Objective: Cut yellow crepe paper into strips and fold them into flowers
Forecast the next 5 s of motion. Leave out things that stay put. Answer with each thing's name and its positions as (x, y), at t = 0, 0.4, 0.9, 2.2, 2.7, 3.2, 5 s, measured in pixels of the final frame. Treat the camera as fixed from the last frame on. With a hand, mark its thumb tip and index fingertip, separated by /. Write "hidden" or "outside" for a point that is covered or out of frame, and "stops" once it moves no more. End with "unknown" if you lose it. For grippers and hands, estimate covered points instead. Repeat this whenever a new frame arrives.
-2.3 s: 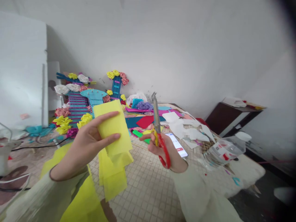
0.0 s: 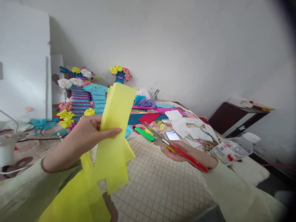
red and yellow scissors: (171, 146) (170, 162) (169, 164) (168, 162) (168, 162) (167, 162) (134, 138)
long yellow crepe paper strip: (114, 130) (124, 139) (128, 142) (127, 144) (127, 144) (127, 145) (76, 160)
left hand: (122, 131)/(118, 133) (131, 142)/(127, 143) (136, 144)/(132, 145) (136, 145)/(131, 146) (137, 145)/(131, 146) (137, 145)/(131, 146) (90, 143)/(89, 146)
right hand: (166, 158)/(172, 158) (170, 176)/(176, 173) (167, 175)/(180, 174) (165, 173)/(178, 171) (165, 173)/(178, 171) (165, 174)/(178, 171) (128, 146)/(132, 146)

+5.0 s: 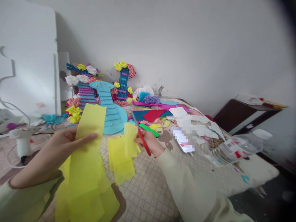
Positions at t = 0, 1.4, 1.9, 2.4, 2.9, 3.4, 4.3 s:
red and yellow scissors: (140, 133) (163, 114) (171, 113) (145, 127) (119, 142) (122, 138) (123, 137)
long yellow crepe paper strip: (88, 151) (121, 123) (123, 111) (73, 97) (80, 105) (90, 111) (89, 114)
left hand: (100, 136)/(99, 139) (114, 160)/(122, 139) (117, 106)/(123, 95) (72, 86)/(80, 75) (84, 91)/(90, 81) (93, 105)/(100, 89) (95, 109)/(99, 94)
right hand: (134, 140)/(138, 141) (151, 108)/(150, 115) (157, 108)/(155, 118) unknown

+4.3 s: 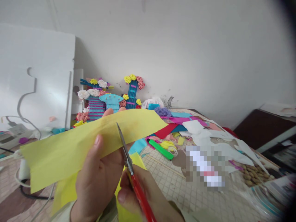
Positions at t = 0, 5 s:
red and yellow scissors: (132, 174) (135, 168)
left hand: (100, 136)/(106, 115) (105, 137)/(116, 118)
right hand: (116, 199)/(125, 190) (122, 180)/(132, 188)

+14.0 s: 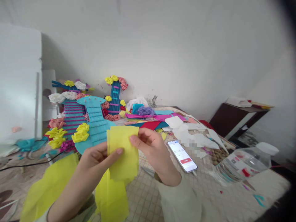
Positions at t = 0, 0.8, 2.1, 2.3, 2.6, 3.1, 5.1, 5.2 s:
red and yellow scissors: (155, 176) (155, 176) (155, 176) (155, 176) (155, 176) (155, 176) (159, 221) (158, 221)
long yellow crepe paper strip: (123, 152) (125, 159) (117, 156) (114, 150) (119, 157) (114, 152) (121, 169) (121, 171)
left hand: (125, 151)/(128, 146) (127, 153)/(130, 146) (119, 144)/(123, 141) (116, 142)/(119, 139) (120, 146)/(123, 142) (121, 144)/(124, 139) (137, 167)/(133, 172) (139, 167)/(131, 176)

